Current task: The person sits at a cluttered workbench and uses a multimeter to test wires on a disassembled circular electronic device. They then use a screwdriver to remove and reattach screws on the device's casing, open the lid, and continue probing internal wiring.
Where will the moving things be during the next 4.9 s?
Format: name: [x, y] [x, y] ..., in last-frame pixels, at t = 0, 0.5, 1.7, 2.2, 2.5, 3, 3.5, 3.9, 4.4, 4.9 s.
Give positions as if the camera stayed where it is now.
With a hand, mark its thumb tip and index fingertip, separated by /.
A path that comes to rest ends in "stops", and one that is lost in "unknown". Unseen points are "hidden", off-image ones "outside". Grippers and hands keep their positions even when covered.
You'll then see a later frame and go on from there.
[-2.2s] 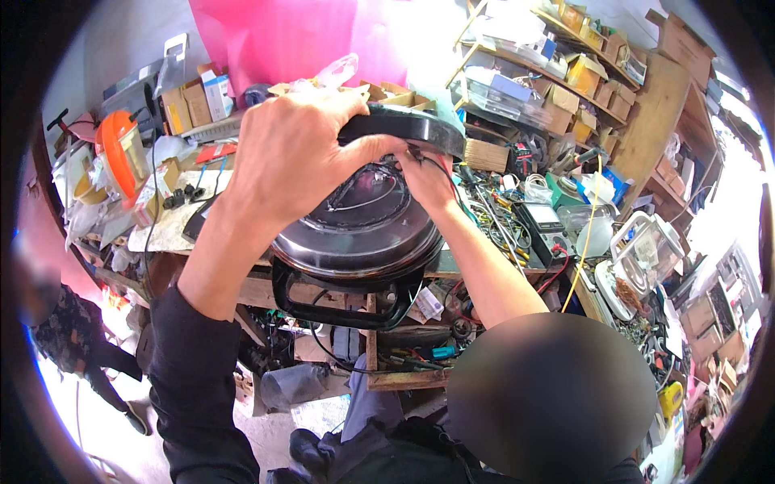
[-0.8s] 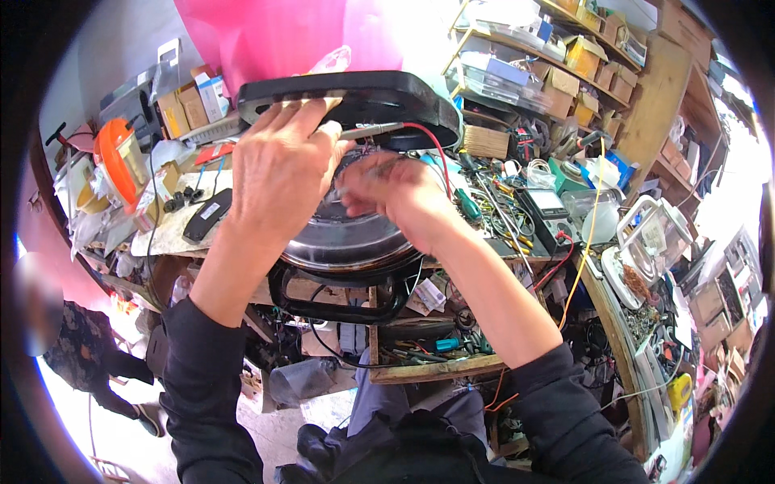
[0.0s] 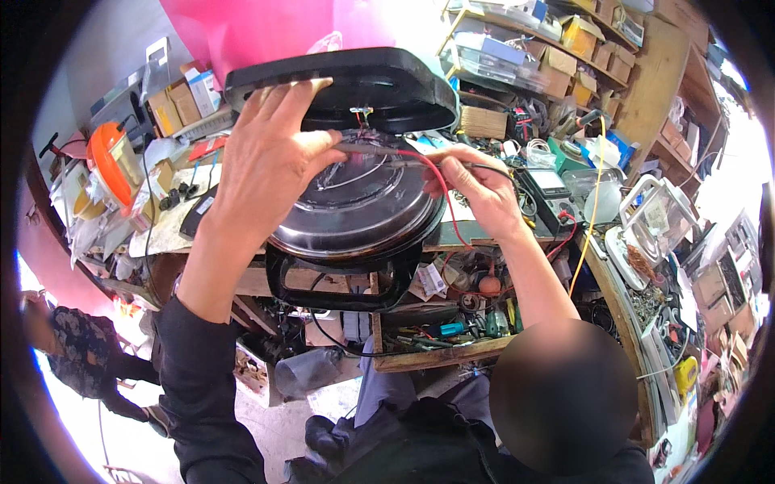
black plastic appliance lid: [345, 82] [348, 77] [346, 88] [343, 88] [343, 91] [339, 96] [333, 97] [338, 95] [338, 90] [338, 99]
red multimeter probe: [361, 149] [332, 151] [320, 161] [317, 162] [313, 166] [283, 188] [293, 181] [299, 176] [302, 161] [304, 162]
black multimeter probe: [421, 163] [366, 161] [381, 125] [369, 135] [375, 123] [371, 120] [369, 122] [371, 121] [373, 122] [382, 128]
left hand: [331, 154]/[335, 125] [321, 156]/[328, 134] [312, 168]/[309, 155] [310, 168]/[310, 154] [302, 172]/[308, 153] [291, 191]/[290, 177] [303, 190]/[304, 177] [305, 187]/[303, 177] [309, 179]/[306, 164] [312, 183]/[306, 170]
right hand: [440, 168]/[427, 162] [348, 164]/[360, 163] [384, 124]/[383, 120] [370, 132]/[371, 130] [372, 118]/[364, 117] [364, 120]/[360, 111] [364, 116]/[359, 106] [365, 113]/[359, 106] [380, 113]/[367, 110] [381, 126]/[372, 119]

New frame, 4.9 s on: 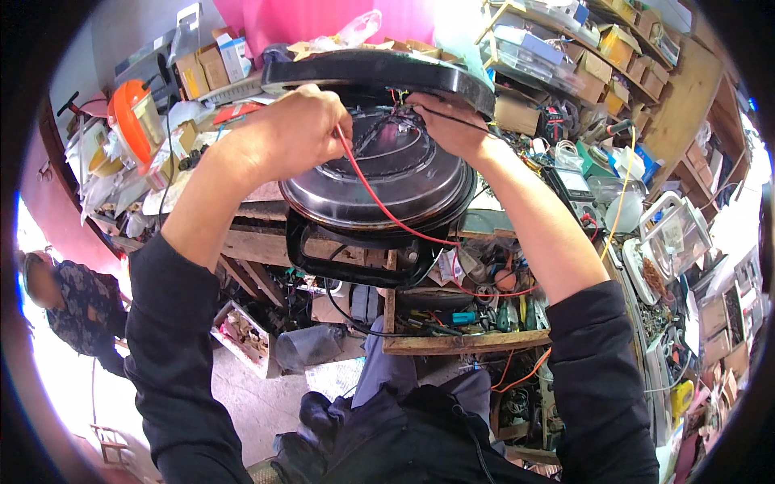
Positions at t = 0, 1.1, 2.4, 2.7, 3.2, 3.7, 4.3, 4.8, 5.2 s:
black multimeter probe: [418, 108] [436, 114] [445, 119] [443, 119] [440, 123] [441, 124] [449, 126] [449, 128] [441, 133]
left hand: [345, 151]/[339, 138] [345, 147]/[337, 136] [344, 149]/[338, 137] [345, 150]/[336, 138] [344, 150]/[335, 138] [343, 149]/[335, 138] [342, 148]/[334, 139] [343, 148]/[335, 139] [352, 127]/[353, 113]
right hand: [417, 106]/[409, 98] [428, 113]/[426, 106] [433, 114]/[429, 102] [436, 116]/[433, 104] [436, 119]/[433, 111] [443, 130]/[440, 120] [448, 127]/[444, 117] [449, 134]/[449, 127] [446, 139]/[445, 134]

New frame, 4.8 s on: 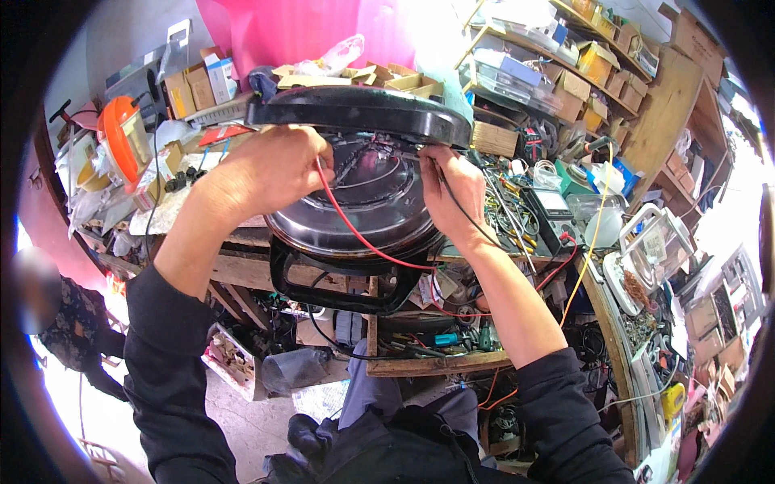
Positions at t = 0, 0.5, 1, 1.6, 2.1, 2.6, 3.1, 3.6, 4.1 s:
black plastic appliance lid: [361, 110] [359, 109] [365, 135] [365, 111] [364, 114] [363, 111] [363, 111] [365, 104] [367, 106]
red multimeter probe: [318, 161] [324, 147] [324, 146] [328, 153] [332, 155] [321, 159] [302, 167] [328, 151] [374, 140]
black multimeter probe: [426, 155] [418, 160] [512, 192] [412, 347] [430, 325] [384, 219] [383, 255] [373, 245] [360, 217]
black power cord with plug: [339, 350] [339, 350] [339, 350] [351, 356] [376, 359] [298, 268] [261, 227] [254, 223] [255, 221]
left hand: [323, 177]/[316, 168] [331, 157]/[332, 143] [329, 154]/[325, 136] [333, 161]/[329, 145] [333, 160]/[334, 146] [336, 167]/[337, 144] [323, 201]/[349, 130] [320, 189]/[347, 146] [312, 195]/[342, 158]
right hand: [426, 161]/[426, 154] [423, 166]/[422, 162] [538, 175]/[522, 180] [428, 353]/[400, 349] [438, 359]/[425, 334] [349, 209]/[354, 218] [358, 165]/[355, 186] [361, 141]/[349, 167] [381, 132]/[381, 145]

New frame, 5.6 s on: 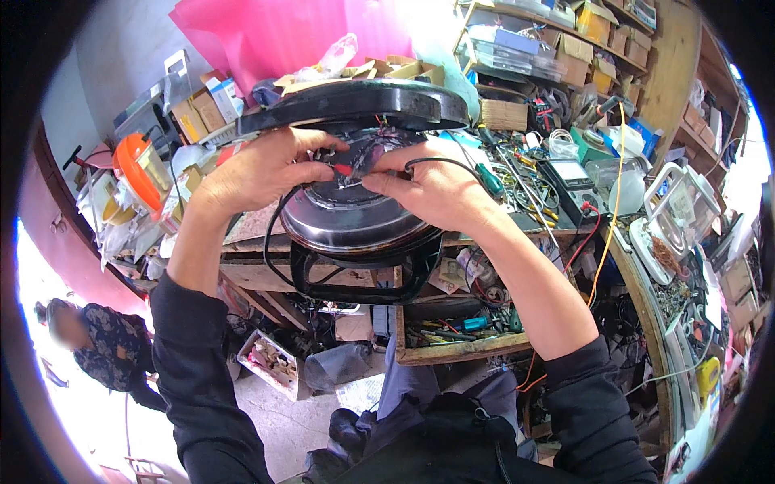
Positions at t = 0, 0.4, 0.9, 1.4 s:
red multimeter probe: [369, 175] [375, 185] [372, 192] [380, 193]
black multimeter probe: [397, 165] [414, 162] [429, 168] [424, 157]
right hand: [368, 184]/[377, 181] [397, 157]/[404, 164] [417, 170]/[421, 158] [412, 160]/[408, 146]

